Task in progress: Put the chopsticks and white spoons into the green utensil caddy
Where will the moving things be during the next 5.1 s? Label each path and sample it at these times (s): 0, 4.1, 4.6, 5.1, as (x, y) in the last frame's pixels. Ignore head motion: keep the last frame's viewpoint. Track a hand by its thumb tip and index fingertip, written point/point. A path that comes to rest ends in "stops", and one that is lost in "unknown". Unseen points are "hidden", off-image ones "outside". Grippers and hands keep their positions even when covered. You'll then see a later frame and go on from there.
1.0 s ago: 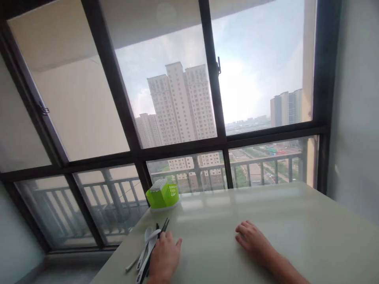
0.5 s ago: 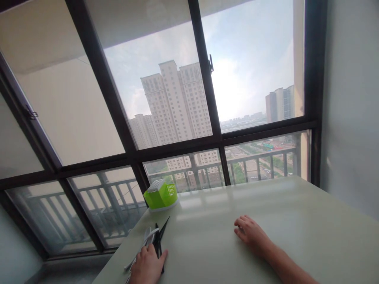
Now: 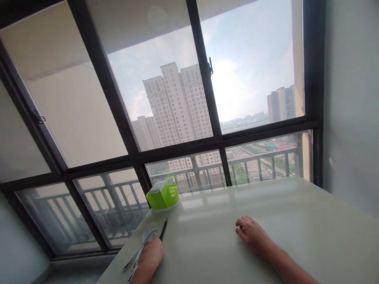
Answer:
pair of black chopsticks: (162, 234) (300, 244) stops
pair of black chopsticks: (163, 234) (305, 245) stops
pair of black chopsticks: (162, 234) (307, 245) stops
white soup spoon: (144, 244) (266, 237) (270, 239) (272, 239)
white soup spoon: (138, 253) (264, 236) (267, 241) (267, 244)
white soup spoon: (143, 243) (265, 238) (269, 241) (271, 241)
right hand: (238, 229)/(238, 230) (263, 241)/(264, 244) (274, 248)/(276, 246) (274, 237)/(284, 243)

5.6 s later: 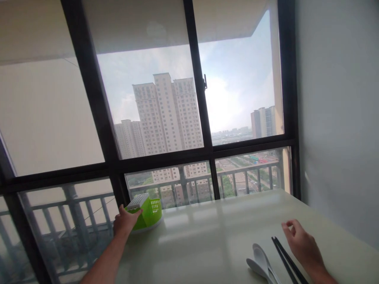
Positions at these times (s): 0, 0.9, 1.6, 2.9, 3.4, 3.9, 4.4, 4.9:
green utensil caddy: (145, 213) (230, 209) (238, 207) stops
pair of black chopsticks: (287, 262) (287, 262) (287, 262) (287, 262) (287, 262) (272, 256) (236, 233) (222, 246)
left hand: (141, 208)/(125, 208) (225, 201)/(214, 191) (225, 219)/(222, 206) (210, 257)/(211, 269) (217, 255)/(216, 269) (215, 248)/(209, 262) (218, 251)/(220, 248) (224, 265)/(226, 268)
right hand: (284, 225)/(287, 229) (281, 225)/(282, 229) (278, 227)/(278, 230) (277, 229)/(279, 238) (296, 270)/(303, 268) (289, 264)/(285, 256) (242, 231)/(239, 229) (227, 251)/(222, 249)

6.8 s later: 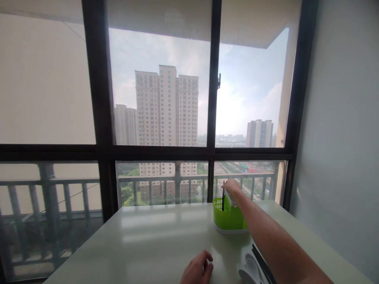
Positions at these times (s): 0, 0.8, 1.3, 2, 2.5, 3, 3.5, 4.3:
pair of black chopsticks: (263, 264) (266, 266) (262, 258) (256, 242) (215, 250) (221, 223) (223, 197) (223, 199)
left hand: (208, 268)/(212, 264) (208, 262)/(210, 261) (208, 262)/(210, 262) (210, 260)/(212, 260) (212, 272)/(215, 275) (211, 264)/(213, 254) (211, 267)/(214, 263) (210, 266)/(213, 264)

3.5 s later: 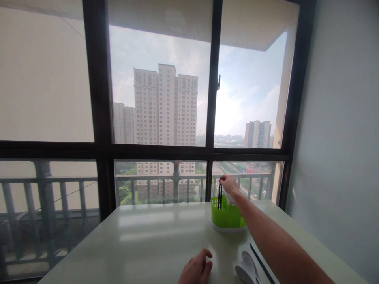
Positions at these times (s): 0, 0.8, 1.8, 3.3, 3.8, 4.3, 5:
pair of black chopsticks: (262, 264) (262, 264) (272, 258) (211, 247) (221, 193) (220, 195) (222, 196)
left hand: (208, 264)/(211, 259) (208, 263)/(211, 261) (207, 261)/(210, 261) (213, 265)/(212, 268) (208, 260)/(208, 265) stops
right hand: (219, 180)/(219, 181) (231, 181)/(230, 183) (260, 238)/(259, 238) (212, 222)/(213, 228) (221, 178)/(220, 180) (221, 184)/(221, 181) (246, 238)/(250, 243)

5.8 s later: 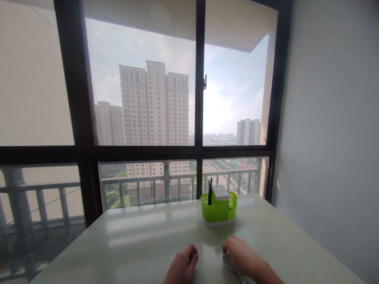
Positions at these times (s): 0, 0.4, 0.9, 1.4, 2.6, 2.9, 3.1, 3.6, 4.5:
white soup spoon: (232, 262) (227, 206) (210, 200) stops
white soup spoon: (231, 260) (231, 260) (231, 260) (231, 260) (210, 193) (212, 200) stops
white soup spoon: (236, 258) (236, 258) (236, 258) (236, 258) (236, 258) (236, 258) (236, 258) (241, 254) (209, 199)
right hand: (233, 257)/(226, 257) (232, 192)/(228, 193) (215, 198)/(212, 199) (226, 218)/(221, 217) (220, 190)/(215, 192) (216, 203)/(212, 205) (222, 206)/(213, 203) (239, 244)/(230, 238) (211, 197)/(209, 199)

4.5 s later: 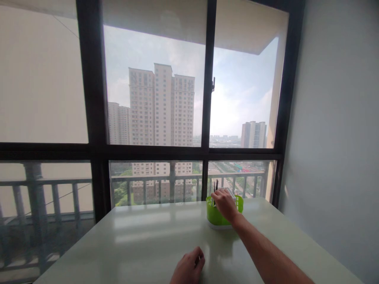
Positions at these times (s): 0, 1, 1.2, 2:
green utensil caddy: (223, 211) (223, 209) (231, 207) (260, 202)
right hand: (217, 199)/(215, 201) (224, 200)/(234, 190) unknown

